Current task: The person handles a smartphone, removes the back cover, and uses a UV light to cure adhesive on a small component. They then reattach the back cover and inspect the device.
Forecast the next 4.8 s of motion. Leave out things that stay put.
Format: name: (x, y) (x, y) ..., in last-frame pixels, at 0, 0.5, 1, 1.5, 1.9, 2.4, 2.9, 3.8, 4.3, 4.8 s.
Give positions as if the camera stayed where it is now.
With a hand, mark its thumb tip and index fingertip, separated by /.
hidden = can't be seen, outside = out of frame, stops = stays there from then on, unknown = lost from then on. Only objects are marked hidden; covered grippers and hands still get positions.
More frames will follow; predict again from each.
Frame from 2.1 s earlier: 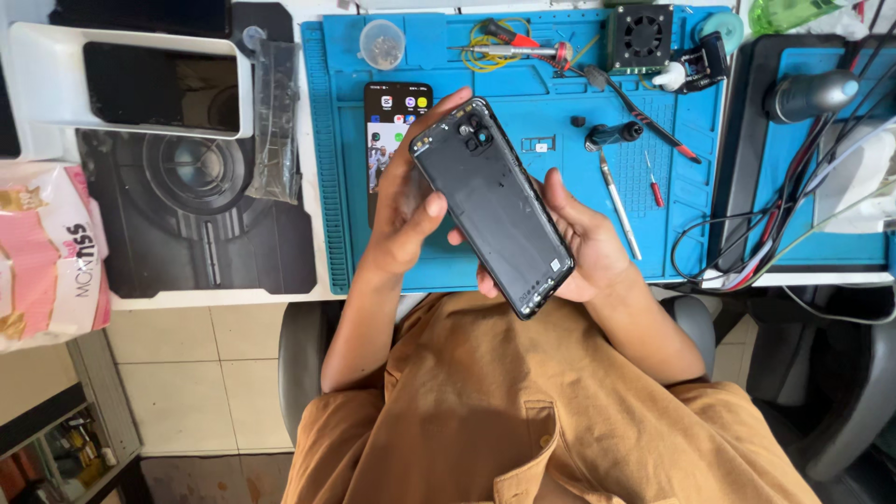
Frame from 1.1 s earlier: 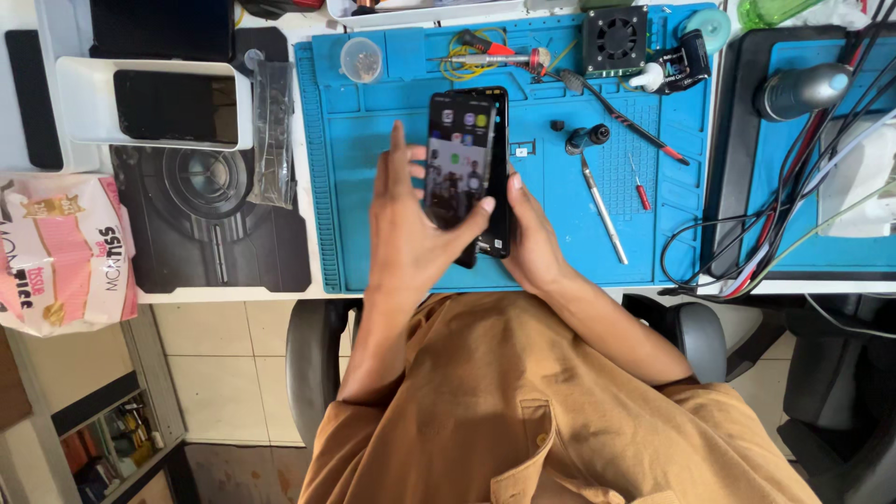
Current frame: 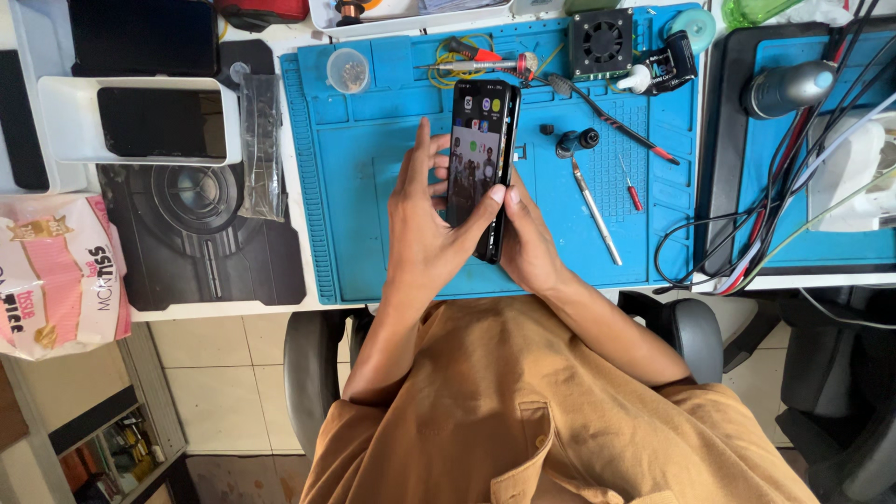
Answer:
black phone back cover: (504, 182) (507, 181) hidden hidden hidden hidden hidden hidden (561, 251) (542, 238)
black touchscreen smartphone: (477, 161) (484, 165) (482, 187) (455, 212) (451, 214) (446, 219) (438, 236) (502, 232) (507, 232) (508, 216)
left hand: (498, 189)/(421, 113) (508, 199)/(446, 124) (438, 164)/(387, 101) (425, 135)/(436, 133) (385, 146)/(396, 150) (348, 160)/(388, 164) (312, 180)/(382, 180) (500, 292)/(499, 186) (505, 289)/(519, 185) (515, 269)/(515, 170)
right hand: (514, 186)/(480, 152) (521, 200)/(473, 159) (537, 188)/(451, 195) (533, 201)/(453, 209) (551, 233)/(519, 194) (504, 282)/(530, 189) (504, 307)/(519, 217) (536, 292)/(561, 194) (543, 296)/(562, 193) (539, 263)/(556, 185)

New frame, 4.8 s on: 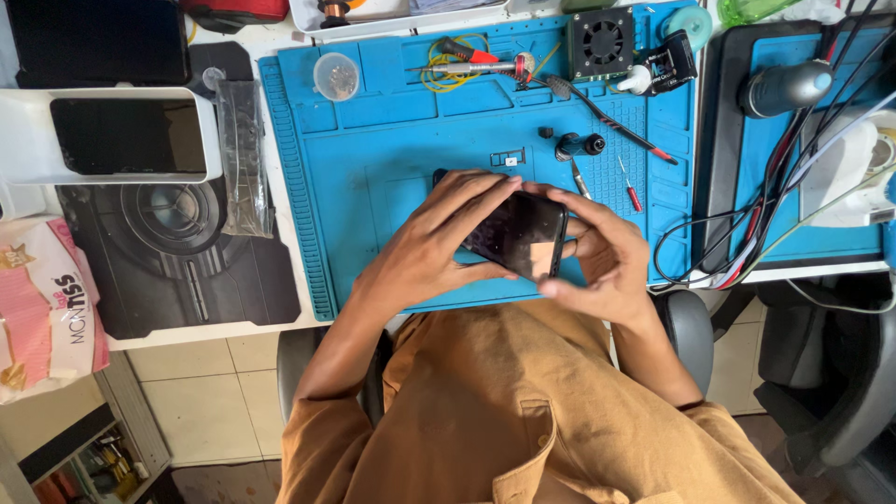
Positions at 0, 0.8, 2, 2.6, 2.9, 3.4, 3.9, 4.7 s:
black phone back cover: (541, 249) (512, 228) (533, 248) (530, 229) (521, 226) (512, 223) (506, 226) (503, 233)
black touchscreen smartphone: (507, 230) (510, 251) (534, 265) (527, 233) (518, 227) (512, 225) (506, 229) (503, 235)
left hand: (514, 281)/(512, 180) (439, 235)/(444, 217) (461, 268)/(464, 244) (451, 219)/(455, 207) (469, 223)/(464, 209) (483, 234)/(474, 212) (499, 232)/(497, 218) (463, 235)/(466, 225)
right hand: (540, 277)/(555, 194) (593, 252)/(590, 217) (620, 273)/(637, 259) (611, 244)/(606, 224) (588, 238)/(587, 223) (550, 234)/(564, 219) (513, 231)/(519, 219) (534, 239)/(549, 228)

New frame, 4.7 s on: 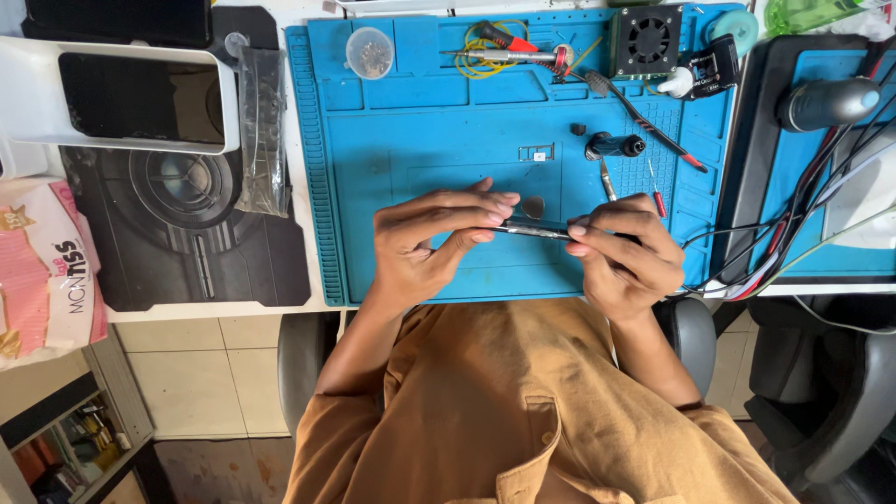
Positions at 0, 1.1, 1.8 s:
black touchscreen smartphone: (532, 231) (495, 247) (484, 228)
left hand: (493, 227)/(498, 217) (503, 175)/(514, 165) (406, 148)/(461, 92)
right hand: (561, 237)/(579, 227) (536, 233)/(456, 255) (545, 200)/(524, 201)

